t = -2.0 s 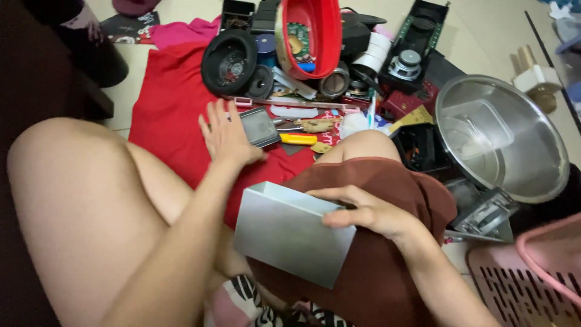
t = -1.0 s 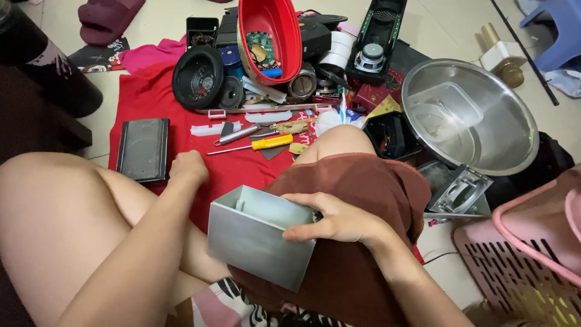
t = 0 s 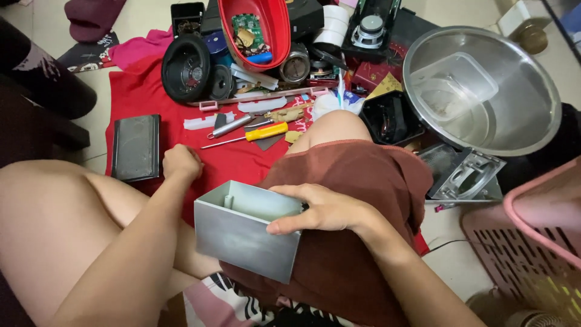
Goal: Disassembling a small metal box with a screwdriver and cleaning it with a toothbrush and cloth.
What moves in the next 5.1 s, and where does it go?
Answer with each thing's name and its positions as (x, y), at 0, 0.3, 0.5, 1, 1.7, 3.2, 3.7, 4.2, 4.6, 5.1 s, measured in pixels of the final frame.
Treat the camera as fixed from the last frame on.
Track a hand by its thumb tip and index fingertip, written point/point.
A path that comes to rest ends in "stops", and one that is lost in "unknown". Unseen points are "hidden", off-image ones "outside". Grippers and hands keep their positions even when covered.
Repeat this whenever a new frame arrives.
silver open box casing: (248, 230) (246, 229) (245, 228) (247, 221) (236, 224) (188, 186) stops
left hand: (196, 167)/(199, 165) (190, 164)/(194, 163) (188, 168)/(189, 166) (178, 180)/(179, 176) (178, 172)/(168, 156) (168, 166)/(164, 163) (168, 159)/(169, 161) (200, 165)/(196, 164) (243, 188)/(196, 148) (248, 193)/(197, 149)
right hand: (269, 231)/(261, 198) (270, 232)/(263, 197) (271, 235)/(260, 200) (281, 231)/(262, 194) (265, 240)/(251, 196) (236, 149)/(236, 152) (242, 7)/(258, 17) (295, 166)/(288, 149) (286, 169)/(285, 152) (317, 104)/(328, 94)

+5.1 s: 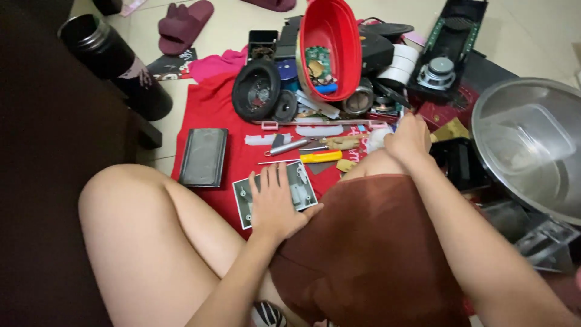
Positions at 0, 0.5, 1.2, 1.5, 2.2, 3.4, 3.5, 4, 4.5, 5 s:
white and teal toothbrush: (400, 123) (403, 118) (425, 115) (497, 124) (565, 147) (531, 158) (560, 127) (532, 121) (349, 161) (310, 191)
left hand: (322, 211)/(282, 163) (322, 209)/(283, 164) (326, 209)/(283, 165) (326, 209)/(286, 160) (321, 210)/(285, 168) (313, 207)/(281, 167) (314, 207)/(281, 166) (313, 209)/(281, 169) (342, 248)/(328, 208) (331, 251)/(326, 229)
right hand: (390, 136)/(401, 126) (397, 132)/(400, 133) (411, 125)/(406, 114) (492, 142)/(498, 140) (575, 180)/(575, 174) (536, 177)/(544, 172) (566, 161)/(564, 161) (549, 154)/(546, 149) (352, 173)/(358, 165) (302, 204)/(302, 198)

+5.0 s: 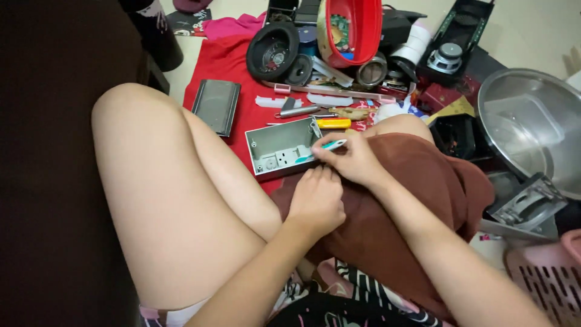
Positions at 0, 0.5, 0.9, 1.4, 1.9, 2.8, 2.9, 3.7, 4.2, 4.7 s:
silver open box casing: (285, 148) (285, 148) (298, 143) (298, 143) (298, 140) stops
white and teal toothbrush: (316, 153) (308, 150) (323, 136) (315, 137) (298, 150) (299, 153) (306, 149) (297, 149) (293, 157) (294, 158)
left hand: (335, 201)/(332, 182) (274, 168)/(261, 106) (269, 165)/(254, 121) (273, 173)/(260, 135) (275, 173)/(259, 134) (275, 165)/(256, 132) (278, 167)/(257, 132) (271, 167)/(256, 132) (269, 166)/(257, 131) (264, 169)/(255, 130)
right hand: (314, 154)/(314, 148) (307, 152)/(309, 142) (346, 115)/(342, 134) (326, 125)/(329, 129) (296, 145)/(301, 147) (280, 154)/(284, 163) (281, 151)/(281, 158) (295, 150)/(292, 149) (290, 161)/(286, 160) (289, 161)/(288, 162)

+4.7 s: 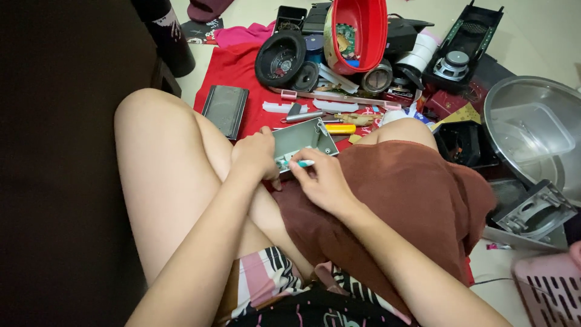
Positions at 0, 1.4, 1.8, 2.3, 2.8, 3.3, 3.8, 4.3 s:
white and teal toothbrush: (297, 163) (300, 158) (318, 151) (326, 158) (325, 154) (321, 151) (322, 151) (325, 155)
right hand: (293, 167)/(291, 167) (295, 155)/(293, 160) (312, 150)/(310, 157) (326, 137)/(326, 174) (328, 130)/(326, 166) stops

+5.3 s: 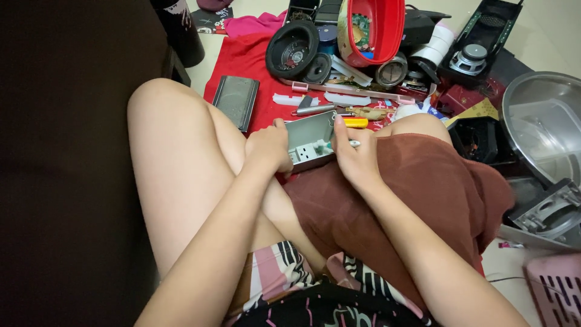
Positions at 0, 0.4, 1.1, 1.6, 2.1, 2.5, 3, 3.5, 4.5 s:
white and teal toothbrush: (337, 145) (334, 145) (335, 149) (340, 147) (346, 139) (344, 140) (339, 131) (334, 136) (331, 140)
right hand: (338, 118)/(337, 156) (328, 126)/(327, 156) (329, 128)/(329, 160) (339, 119)/(334, 153) (344, 115)/(338, 144) (333, 119)/(336, 140) (332, 127)/(332, 127) (329, 132)/(325, 129) (329, 132)/(318, 130)

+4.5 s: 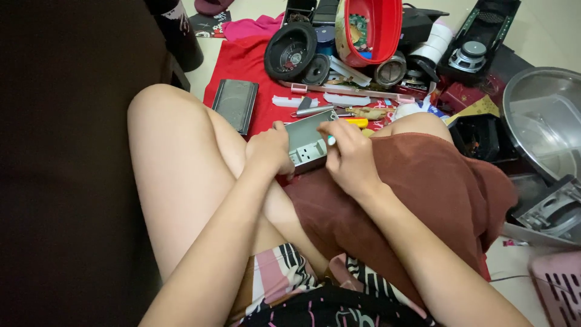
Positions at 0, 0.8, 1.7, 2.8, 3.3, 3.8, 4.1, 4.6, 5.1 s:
white and teal toothbrush: (329, 142) (333, 135) (349, 124) (345, 130) (351, 126) (346, 128) (348, 133) (364, 130) (341, 135)
right hand: (327, 133)/(316, 131) (326, 130)/(323, 127) (343, 113)/(347, 116) (335, 125)/(336, 123) (348, 112)/(346, 125) (342, 114)/(338, 123) (342, 118)/(339, 130) (359, 114)/(351, 131) (337, 121)/(330, 143)

